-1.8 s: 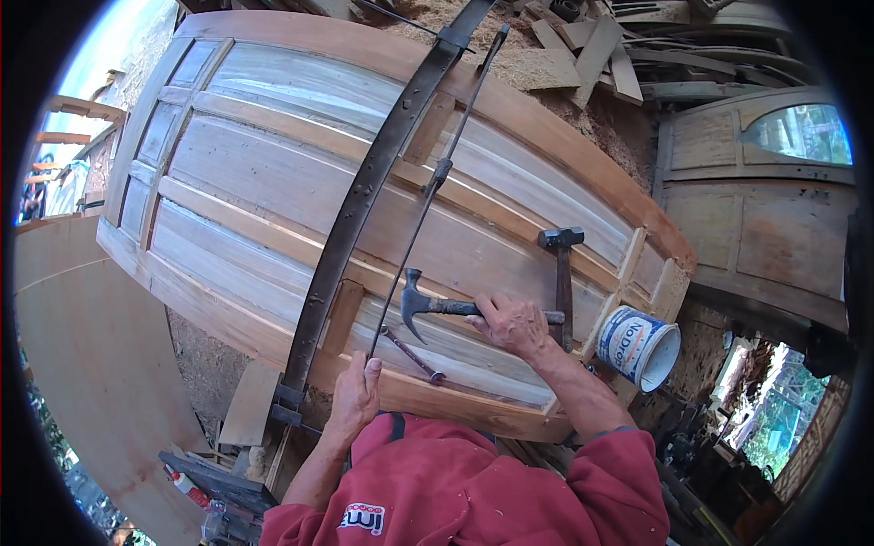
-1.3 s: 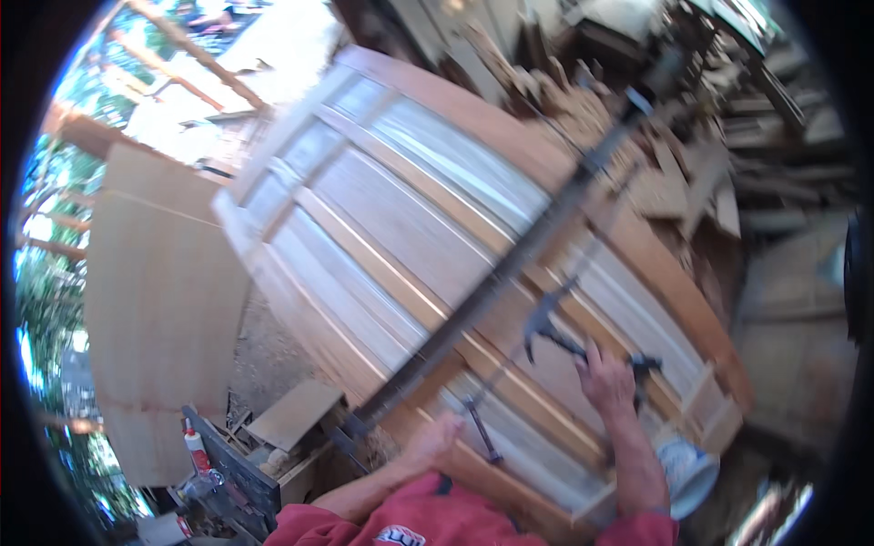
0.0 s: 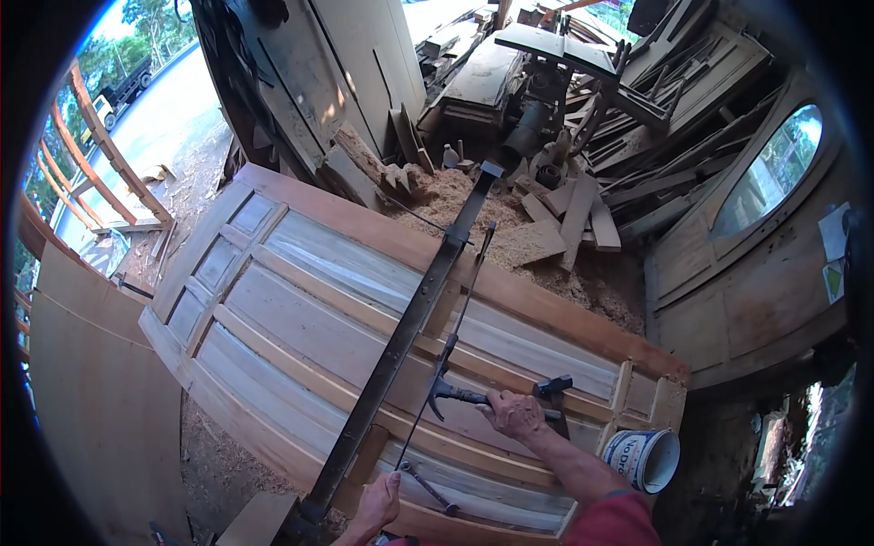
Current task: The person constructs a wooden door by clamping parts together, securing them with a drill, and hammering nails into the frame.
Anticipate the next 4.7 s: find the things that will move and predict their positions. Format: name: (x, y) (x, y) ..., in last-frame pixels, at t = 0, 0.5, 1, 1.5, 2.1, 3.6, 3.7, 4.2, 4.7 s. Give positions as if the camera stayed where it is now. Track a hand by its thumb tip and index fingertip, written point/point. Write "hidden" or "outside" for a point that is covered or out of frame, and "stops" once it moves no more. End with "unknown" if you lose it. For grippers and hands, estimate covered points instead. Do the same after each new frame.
claw hammer: (471, 397) (478, 443) (498, 481) (492, 489) (491, 480) (479, 380) (467, 391) (457, 443) (469, 390)
left hand: (396, 475)/(394, 485) (399, 481)/(395, 492) (432, 335)/(439, 322) (443, 296)/(452, 283) (403, 317)/(406, 311) (388, 511)/(381, 520) stops
right hand: (479, 416)/(494, 406) (488, 453)/(500, 446) (502, 496)/(512, 483) (498, 502)/(508, 488) (499, 496)/(506, 481) (495, 389)/(497, 370) (481, 403)/(485, 387) (481, 422)/(480, 410) (482, 402)/(492, 392)

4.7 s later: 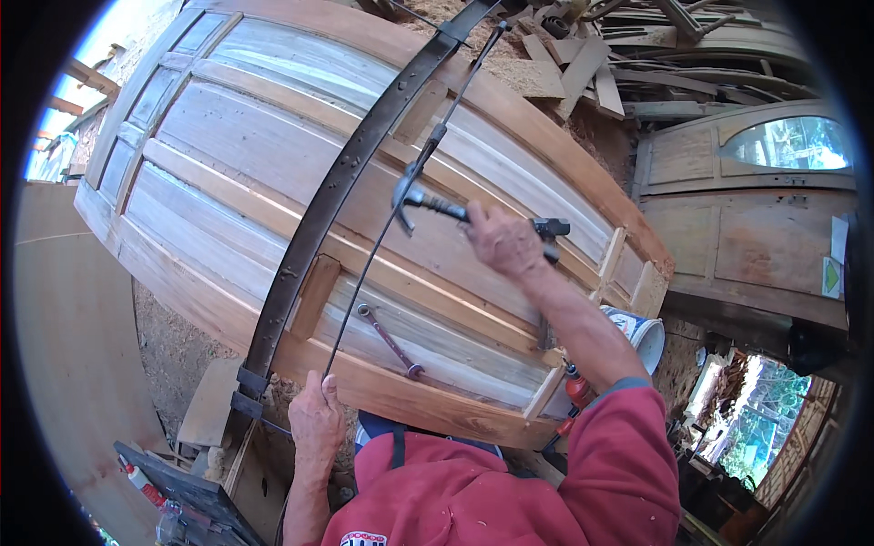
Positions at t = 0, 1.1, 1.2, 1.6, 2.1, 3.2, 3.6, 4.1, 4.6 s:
claw hammer: (451, 209) (477, 356) stops
orange electric drill: (578, 390) (578, 392) (568, 391) (601, 425) (535, 70) (408, 95) (411, 91) (415, 87) (423, 89)
left hand: (332, 373)/(325, 389) (362, 299)/(335, 257) (359, 265)/(334, 223) (337, 153)/(324, 142) (370, 139)/(385, 142) (416, 136)/(432, 134) (411, 138)/(430, 141) (429, 70)/(434, 66) (429, 69)/(430, 72)
right hand: (465, 228)/(479, 217) (561, 412)/(583, 404) (551, 412)/(565, 398) (596, 453)/(598, 434) (607, 105)/(599, 79) (429, 114)/(456, 82) (429, 106)/(453, 85) (417, 121)/(438, 90) (424, 118)/(452, 82)

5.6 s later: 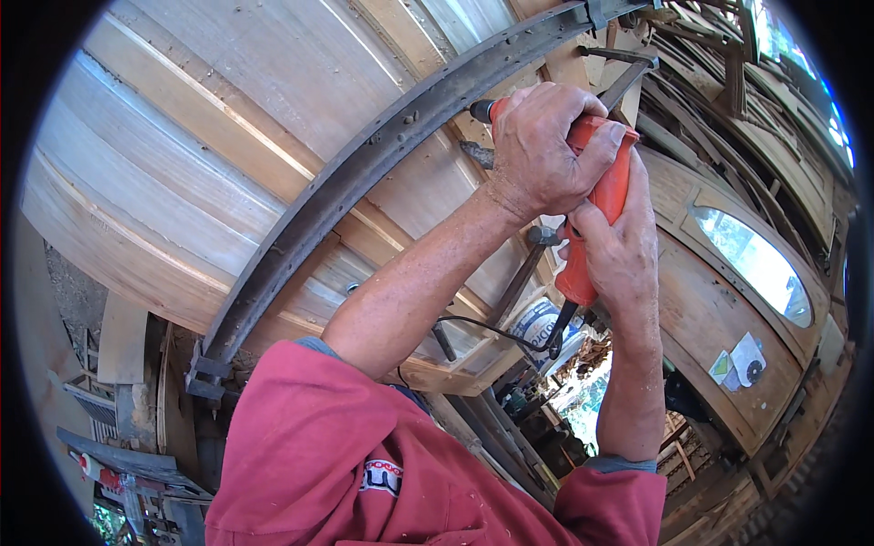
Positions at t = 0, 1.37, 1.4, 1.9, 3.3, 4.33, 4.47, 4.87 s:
orange electric drill: (598, 150) (672, 90) (673, 88) (653, 73) (627, 75) (611, 63) (609, 53) (639, 73)
left hand: (614, 131)/(598, 116) (467, 104)/(458, 55) (460, 107)/(452, 54) (443, 105)/(456, 47) (441, 108)/(453, 53) (440, 108)/(450, 51) (435, 108)/(444, 51) unknown
right hand: (587, 203)/(617, 142) (685, 114)/(688, 100) (685, 110)/(687, 97) (653, 89)/(660, 81) (627, 83)/(626, 85) (618, 83)/(615, 77) (615, 79)/(612, 71) (643, 91)/(646, 84)

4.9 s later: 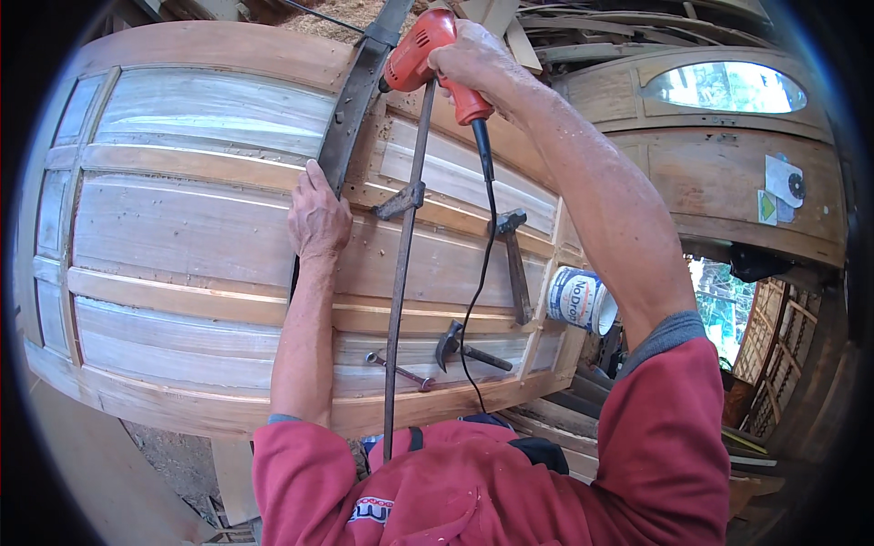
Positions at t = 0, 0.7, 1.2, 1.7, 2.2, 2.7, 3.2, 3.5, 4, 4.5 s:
orange electric drill: (423, 52) (427, 132) (402, 158) (405, 158) (391, 173) (377, 175) (383, 174) (383, 174) (590, 214) (527, 375)
right hand: (433, 64)/(442, 51) (453, 157)/(460, 121) (430, 182)/(436, 139) (428, 187)/(437, 127) (418, 197)/(423, 132) (408, 195)/(410, 130) (414, 204)/(414, 134) (420, 203)/(413, 130) (637, 267)/(630, 209) (555, 384)/(539, 375)

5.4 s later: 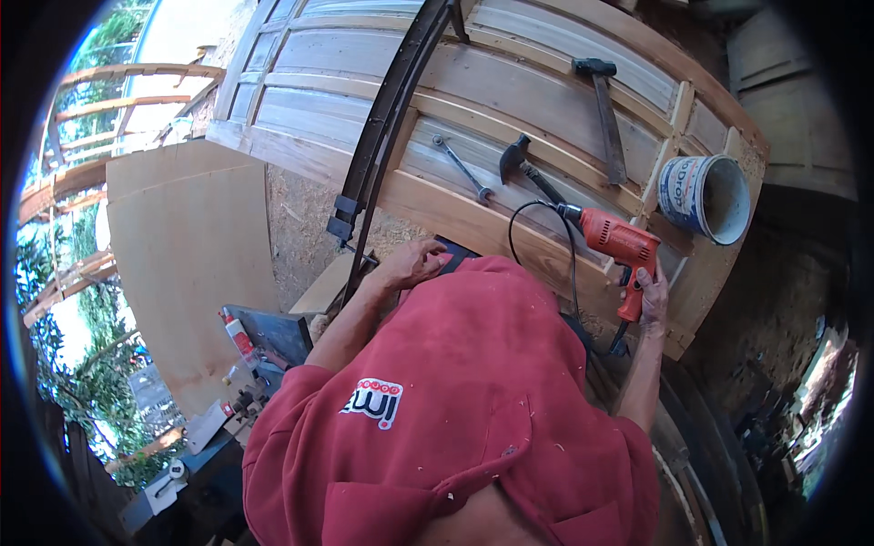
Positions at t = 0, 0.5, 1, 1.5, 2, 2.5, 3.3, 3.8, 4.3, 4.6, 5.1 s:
orange electric drill: (621, 242) (431, 140) (355, 173) (355, 205) (352, 188) (349, 182) (348, 179) (347, 181) (353, 158) (586, 197) (648, 272)
left hand: (439, 259)/(441, 250) (347, 238)/(364, 240) (340, 159)/(374, 158) (379, 174)/(390, 184) (375, 166)/(388, 173) (375, 165)/(391, 170) (373, 163)/(389, 167) (376, 166)/(391, 168) (363, 118)/(387, 120) (566, 176)/(564, 167) (565, 198)/(565, 187)
right hand: (642, 267)/(638, 250) (492, 170)/(512, 113) (340, 195)/(353, 146) (334, 228)/(363, 212) (345, 215)/(370, 196) (342, 207)/(365, 187) (347, 205)/(372, 186) (346, 206)/(369, 186) (354, 203)/(395, 167) (622, 243)/(621, 238) (658, 294)/(659, 294)

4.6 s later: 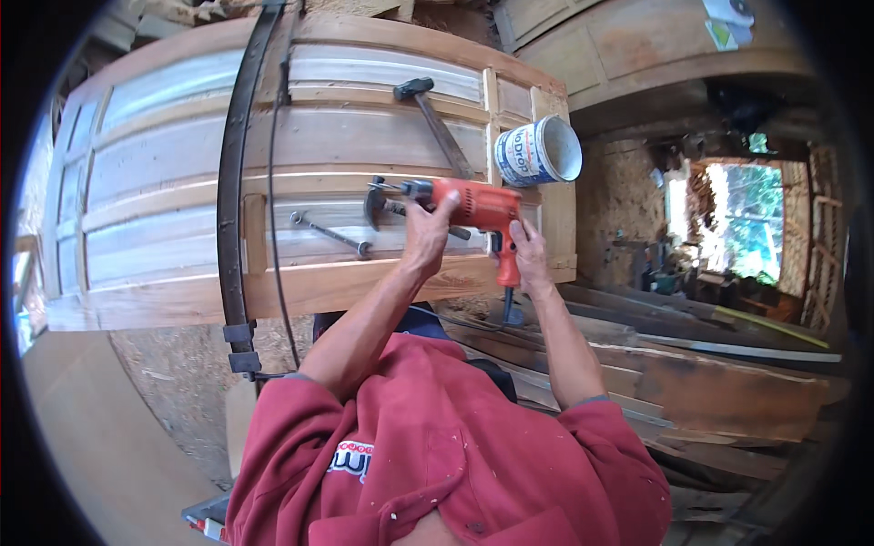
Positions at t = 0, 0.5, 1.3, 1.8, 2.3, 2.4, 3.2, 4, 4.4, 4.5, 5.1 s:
claw hammer: (403, 212) (403, 212) (403, 212) (403, 212) (403, 212) (403, 212) (409, 226) (356, 141) (345, 76) (345, 72) (263, 129)
orange electric drill: (478, 206) (517, 237) (525, 236) stops
small wooden peg: hidden hidden hidden hidden (463, 179) (446, 172) (387, 137) stops
small wooden peg: hidden hidden hidden hidden (445, 191) (420, 194) (270, 95) (268, 98) (270, 98) (268, 98) hidden
left hand: (457, 197)/(442, 191) (440, 217)/(432, 208) (431, 236)/(423, 231) (514, 164)/(507, 165) (457, 203)/(447, 194) (425, 203)/(418, 190) (275, 95)/(270, 92) (270, 96)/(270, 90) stops
right hand: (516, 226)/(506, 224) (535, 248)/(533, 247) (527, 163)/(525, 163) (548, 154)/(548, 154) (454, 186)/(451, 186) (439, 180)/(432, 180) (434, 251)/(435, 229) (367, 163)/(363, 162) (356, 89)/(359, 89) (353, 91)/(357, 90) (260, 164)/(274, 128)

